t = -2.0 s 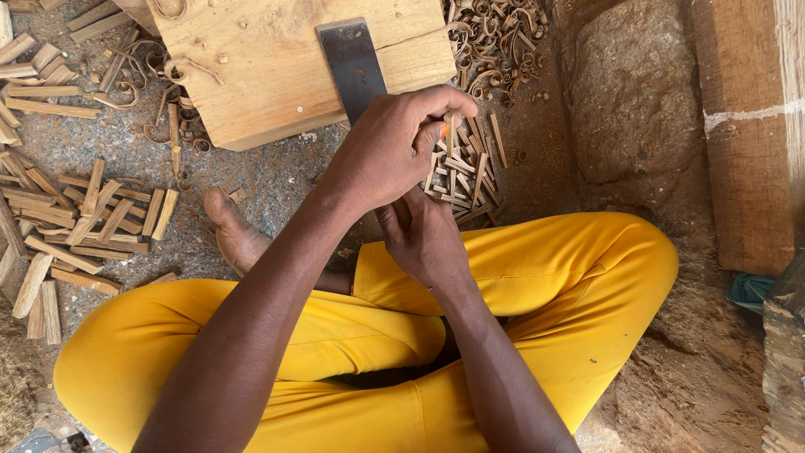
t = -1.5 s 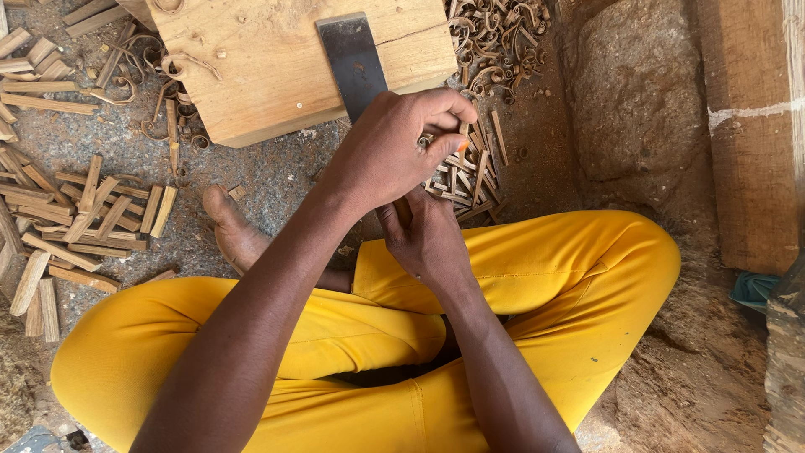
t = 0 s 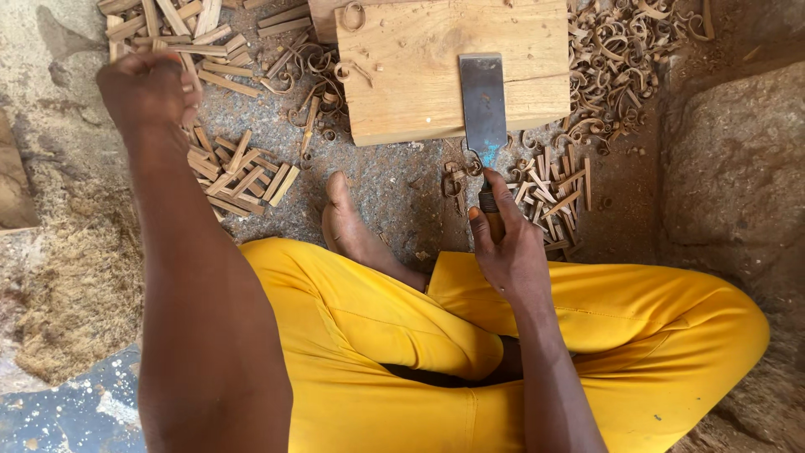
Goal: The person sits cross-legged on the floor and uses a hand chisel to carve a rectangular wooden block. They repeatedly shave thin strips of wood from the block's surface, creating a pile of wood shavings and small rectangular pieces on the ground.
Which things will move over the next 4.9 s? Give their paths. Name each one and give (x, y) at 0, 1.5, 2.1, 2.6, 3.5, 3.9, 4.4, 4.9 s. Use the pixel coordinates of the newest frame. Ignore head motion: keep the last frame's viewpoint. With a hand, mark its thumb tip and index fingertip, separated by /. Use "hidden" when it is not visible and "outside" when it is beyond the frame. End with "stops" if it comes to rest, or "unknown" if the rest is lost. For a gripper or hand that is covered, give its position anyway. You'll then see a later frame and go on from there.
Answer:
wide-bladed hand chisel: (487, 151) (489, 104) (503, 91) (513, 120) (517, 123) (514, 137) stops
thin rectangular wooden stick: hidden (433, 14) (439, 5) outside hidden hidden hidden hidden
left hand: (170, 64)/(178, 58) outside (459, 34)/(451, 7) (446, 33)/(446, 10) (436, 45)/(450, 28) (432, 39)/(429, 33) (433, 48)/(434, 35) (432, 47)/(436, 39)
right hand: (473, 217)/(492, 174) (477, 166)/(494, 136) (496, 155)/(512, 125) (501, 185)/(519, 156) (506, 192)/(521, 151) (501, 203)/(520, 156) (498, 202)/(516, 160) (498, 203)/(514, 164)

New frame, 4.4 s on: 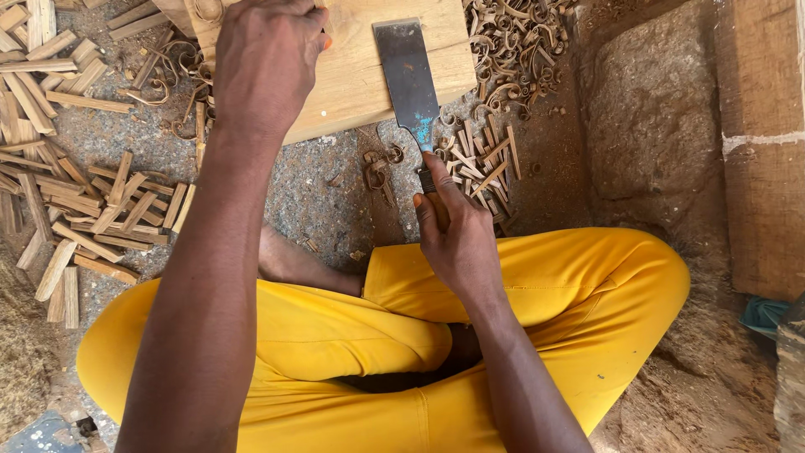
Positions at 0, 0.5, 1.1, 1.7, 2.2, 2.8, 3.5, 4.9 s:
wide-bladed hand chisel: (423, 128) (421, 127) (397, 142) (368, 146) (370, 146) (376, 140) (384, 139) (342, 96)
left hand: (321, 39)/(319, 24) (320, 38)/(322, 28) (302, 47)/(319, 31) (314, 44)/(321, 15) (316, 48)/(323, 17) (322, 57)/(322, 24) (306, 44)/(317, 15) (414, 48)/(443, 61)
right hand: (420, 200)/(430, 154) (421, 201)/(430, 158) (400, 214)/(408, 163) (375, 218)/(381, 173) (377, 218)/(383, 175) (389, 207)/(391, 170) (399, 199)/(400, 168) (346, 148)/(347, 118)

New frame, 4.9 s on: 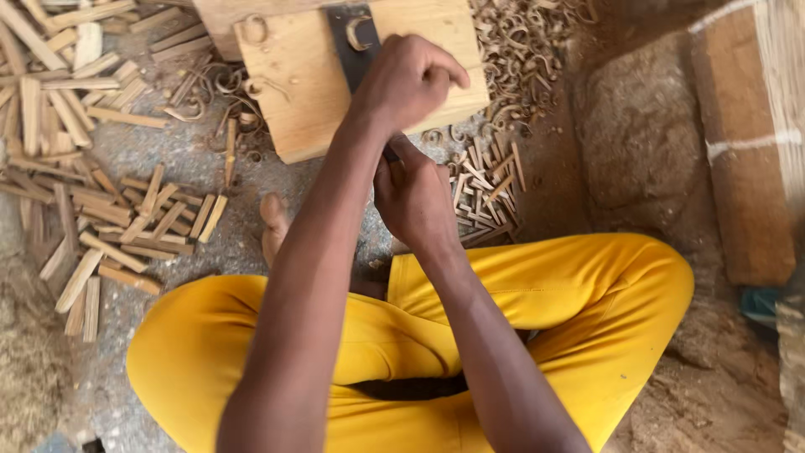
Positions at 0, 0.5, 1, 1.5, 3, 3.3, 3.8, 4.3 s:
wide-bladed hand chisel: (379, 107) (467, 95) (432, 160) (434, 154) (408, 148) stops
left hand: (440, 66)/(465, 79) (321, 96)/(337, 75) (340, 71)/(360, 43) (352, 59)/(349, 37) (342, 67)/(354, 37) stops
right hand: (381, 154)/(382, 127) (446, 175)/(470, 125) (431, 228)/(445, 183) (429, 221)/(439, 178) (412, 218)/(420, 170) stops

